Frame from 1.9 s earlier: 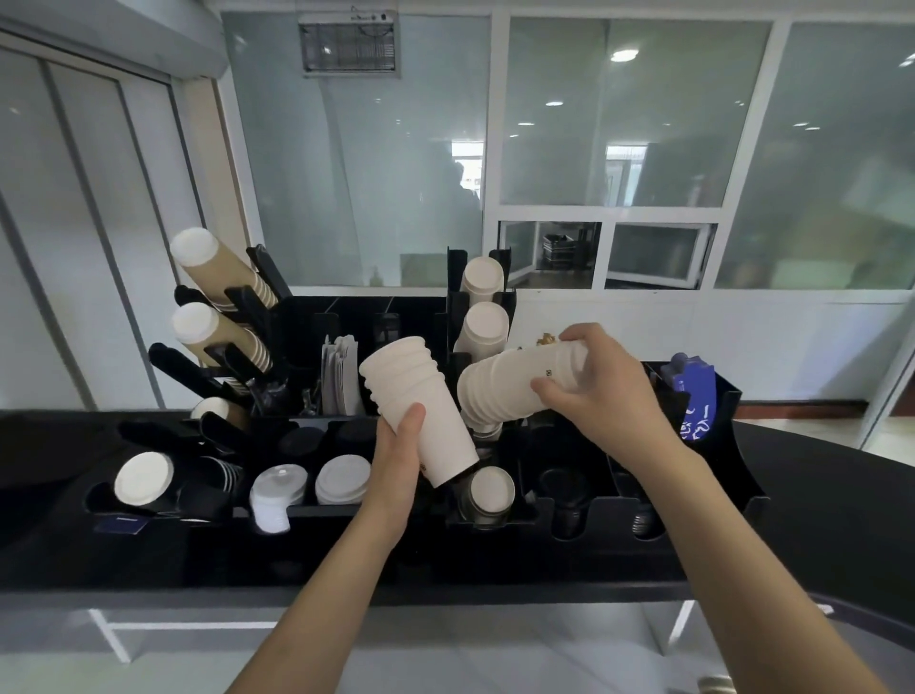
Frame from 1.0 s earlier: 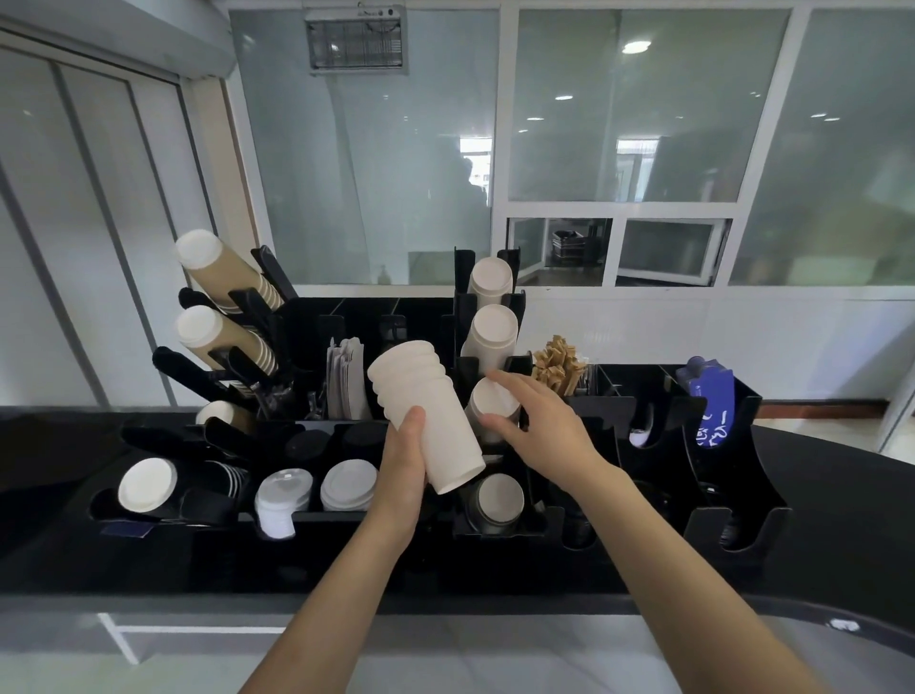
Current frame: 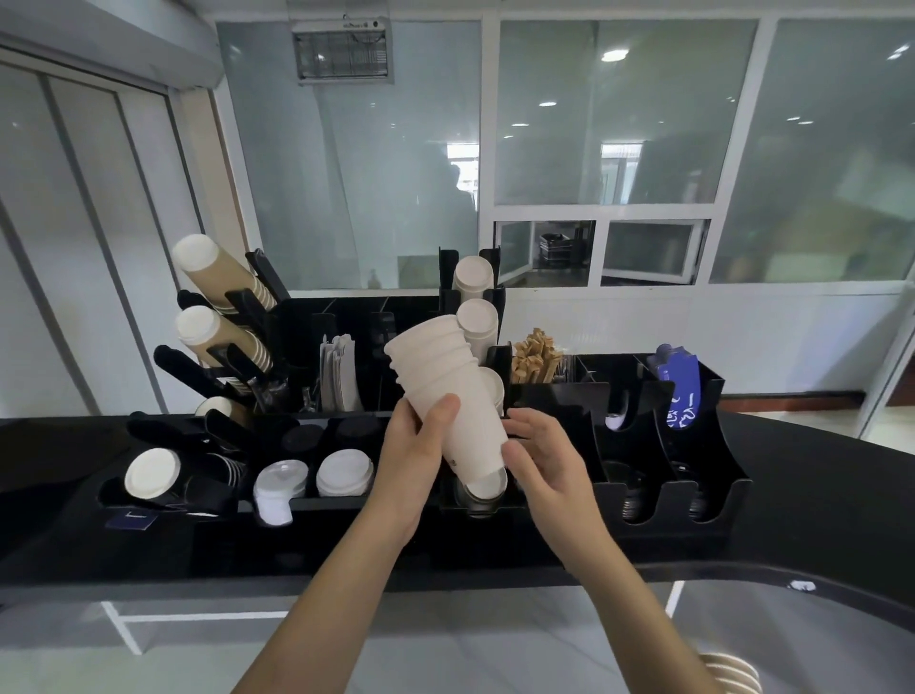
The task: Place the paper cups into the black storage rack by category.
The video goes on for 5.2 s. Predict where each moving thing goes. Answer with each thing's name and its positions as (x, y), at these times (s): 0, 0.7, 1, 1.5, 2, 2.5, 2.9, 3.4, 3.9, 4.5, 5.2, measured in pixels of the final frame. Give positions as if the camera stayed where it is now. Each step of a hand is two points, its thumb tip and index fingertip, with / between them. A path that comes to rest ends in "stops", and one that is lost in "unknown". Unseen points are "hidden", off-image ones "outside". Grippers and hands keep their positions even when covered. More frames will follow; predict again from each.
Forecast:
stack of white paper cups: (448, 398) (543, 441) (535, 453) (497, 451) (484, 471) stops
stack of smooth brown paper cups: (729, 675) (729, 675) (729, 675) (729, 675) (729, 675) (729, 675) (729, 675) (729, 675) (729, 675) outside outside
left hand: (456, 400)/(447, 384) (448, 479)/(445, 462) (446, 483)/(446, 470) (444, 483)/(444, 471) (445, 484)/(445, 470) (445, 483)/(445, 471) (432, 498)/(427, 479) (559, 629)/(563, 626) outside outside outside
right hand: (504, 446)/(505, 413) (597, 450)/(623, 428) (569, 451)/(614, 417) (492, 460)/(515, 401) (473, 490)/(490, 426) (480, 481)/(492, 433) (494, 493)/(500, 447) (650, 658)/(638, 627) outside outside outside

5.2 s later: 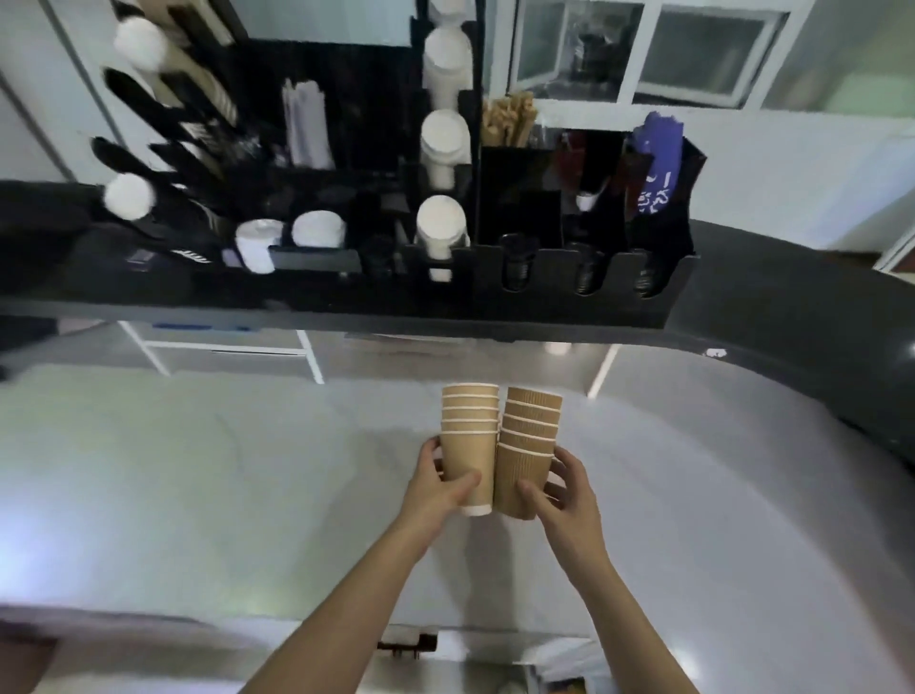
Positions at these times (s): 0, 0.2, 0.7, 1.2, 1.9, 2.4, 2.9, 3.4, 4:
stack of smooth brown paper cups: (469, 446) (364, 451) (106, 457) outside outside outside (37, 108) (30, 105) (30, 100)
stack of ribbed brown paper cups: (526, 451) (428, 448) (203, 429) (113, 318) (116, 145) (122, 103) (111, 93) (144, 122) (142, 127)
left hand: (475, 475)/(447, 437) (374, 476)/(344, 440) (124, 474)/(99, 441) (18, 357)/outside outside outside (22, 103)/(54, 110) outside/(69, 119) outside/(63, 111)
right hand: (522, 484)/(546, 446) (417, 489)/(448, 437) (176, 490)/(216, 411) (76, 368)/(132, 310) (89, 188)/(133, 153) (110, 132)/(137, 96) (90, 92)/(105, 30) (115, 127)/(126, 71) (111, 120)/(125, 79)

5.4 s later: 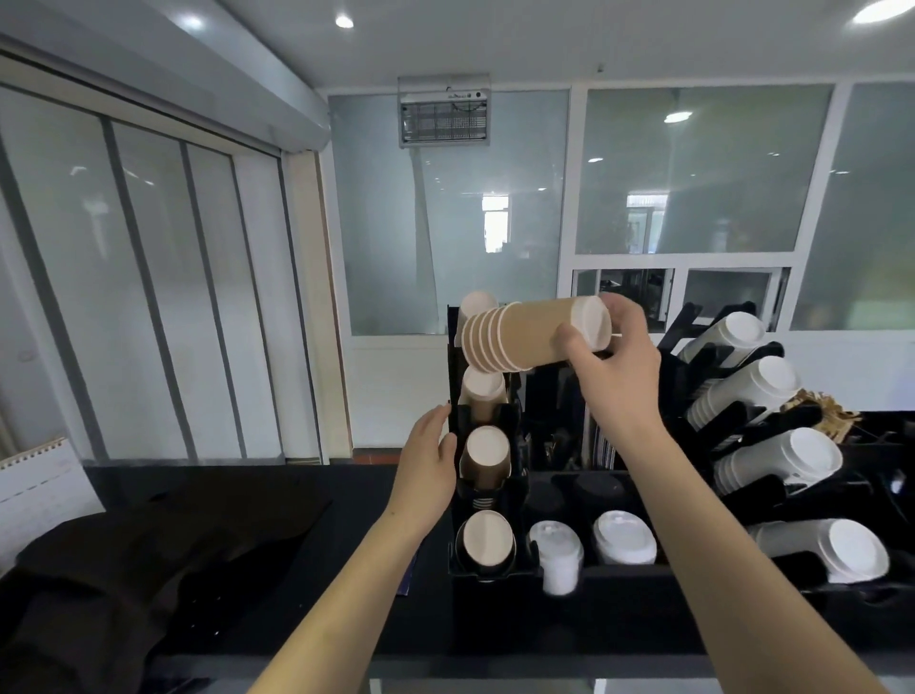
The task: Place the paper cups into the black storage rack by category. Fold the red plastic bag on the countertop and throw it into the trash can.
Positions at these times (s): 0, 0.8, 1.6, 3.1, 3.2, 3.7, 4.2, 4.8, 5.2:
stack of smooth brown paper cups: (533, 333) (480, 370) (481, 372) hidden hidden hidden hidden hidden hidden
left hand: (451, 432)/(446, 401) (449, 455)/(441, 416) (448, 457)/(444, 413) outside unknown
right hand: (568, 328)/(601, 295) (471, 373)/(480, 327) (471, 376)/(488, 331) unknown

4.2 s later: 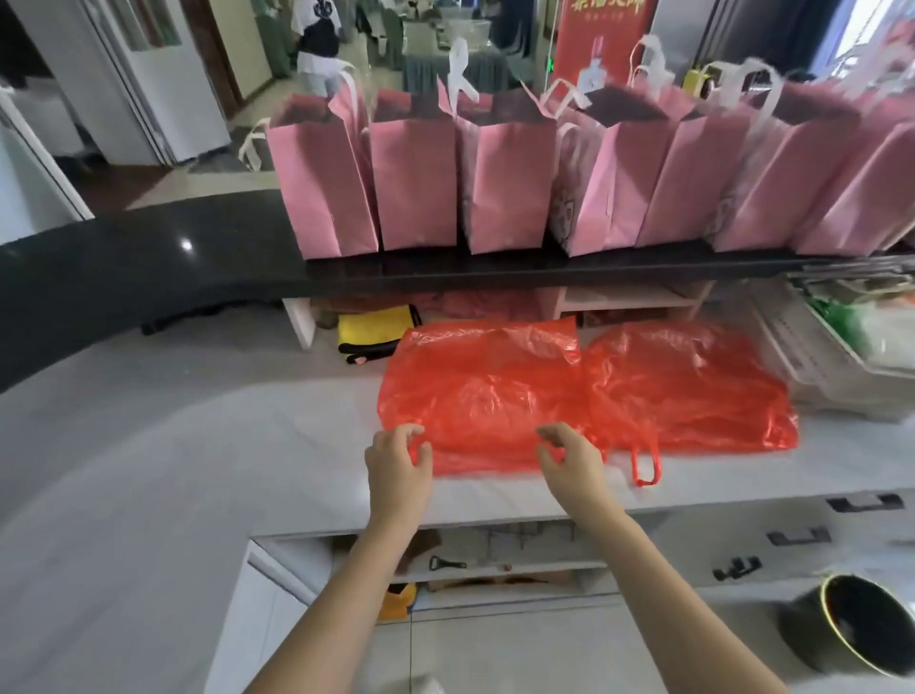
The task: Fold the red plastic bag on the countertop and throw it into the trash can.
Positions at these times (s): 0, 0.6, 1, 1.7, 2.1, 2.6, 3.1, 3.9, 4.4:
red plastic bag: (483, 396) (487, 400) (482, 397) (469, 418) (462, 426) (469, 437) (468, 424) stops
left hand: (424, 442)/(426, 430) (413, 466)/(414, 449) (389, 438)/(391, 433) (413, 441)/(407, 427) (440, 453)/(391, 440) (433, 454)/(419, 442) (404, 429)/(387, 434) (373, 468)/(369, 498) (366, 467)/(340, 462)
right hand: (543, 447)/(536, 433) (537, 452)/(531, 433) (527, 417)/(525, 427) (468, 466)/(492, 420) (504, 372)/(506, 365) (526, 420)/(541, 396) (516, 424)/(521, 400) (514, 436)/(516, 419) (517, 446)/(522, 432)

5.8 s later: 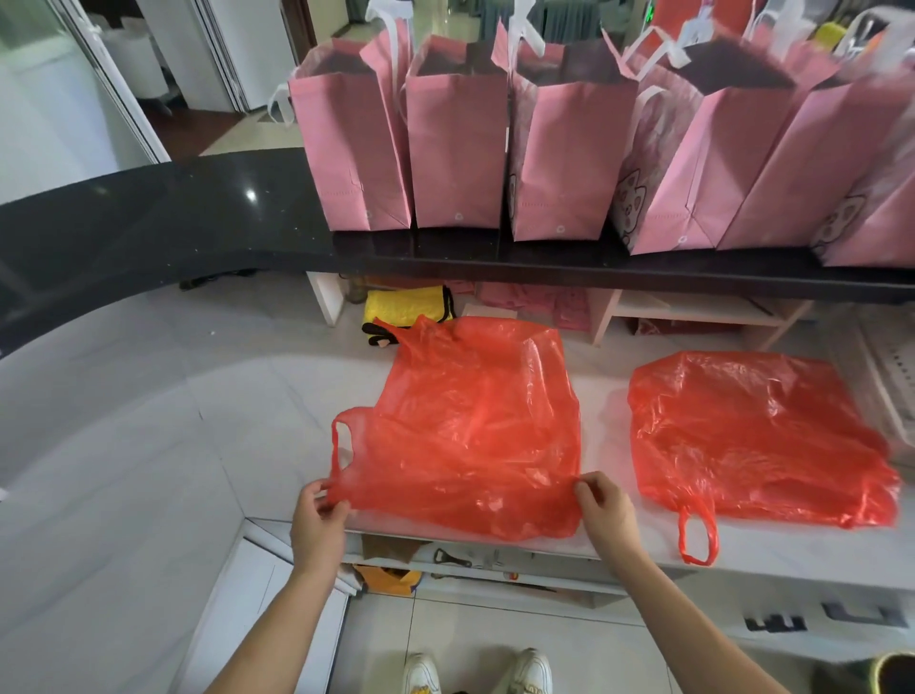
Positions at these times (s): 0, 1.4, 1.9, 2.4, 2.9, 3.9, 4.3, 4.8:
red plastic bag: (469, 429) (446, 436) (458, 424) (478, 402) (482, 408) (467, 417) (471, 418) (469, 431)
left hand: (349, 506)/(339, 486) (369, 509)/(384, 494) (365, 431)/(378, 413) (373, 418)/(309, 380) (416, 447)/(386, 404) (392, 433)/(382, 425) (389, 431)/(386, 427) (385, 439)/(356, 429)
right hand: (579, 486)/(571, 493) (535, 445)/(514, 428) (515, 547)/(502, 467) (560, 442)/(561, 464) (583, 442)/(571, 442) (581, 428)/(582, 421) (571, 385)/(560, 380) (573, 386)/(573, 383)

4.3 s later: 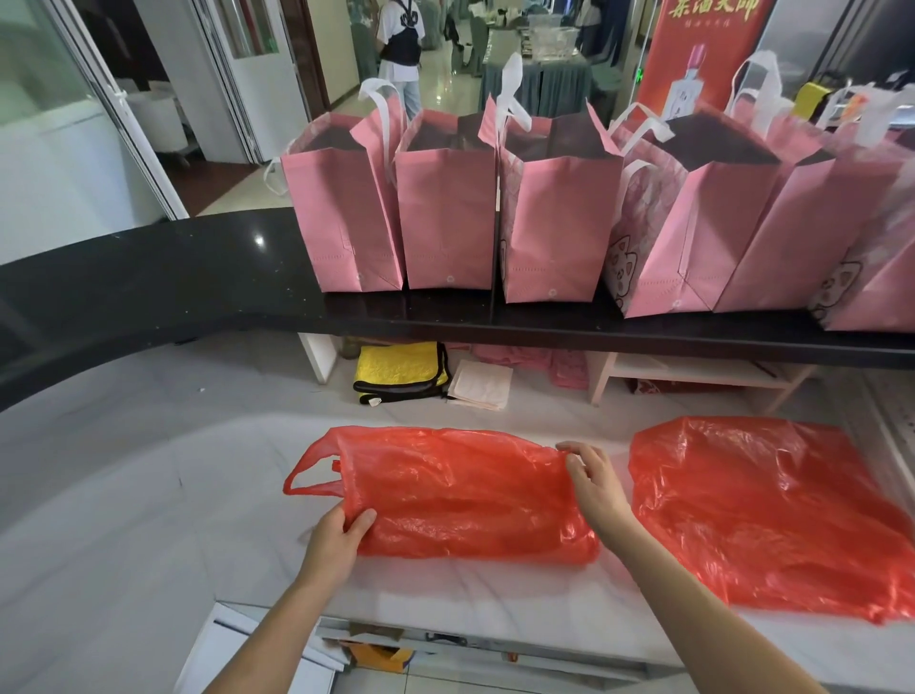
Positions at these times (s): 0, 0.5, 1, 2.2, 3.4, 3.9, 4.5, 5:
red plastic bag: (460, 492) (458, 505) (453, 512) (458, 517) (470, 542) (475, 551) (469, 521) (470, 525)
left hand: (373, 506)/(371, 500) (368, 515)/(338, 503) (439, 502)/(443, 479) (437, 499)/(437, 459) (409, 570)/(424, 561) (410, 634)/(434, 600) (427, 562)/(410, 536) (441, 606)/(436, 567)
right hand: (566, 457)/(555, 450) (569, 456)/(569, 453) (509, 488)/(500, 466) (471, 540)/(495, 480) (547, 612)/(518, 591) (565, 656)/(525, 606) (538, 565)/(550, 580) (525, 550)/(547, 575)

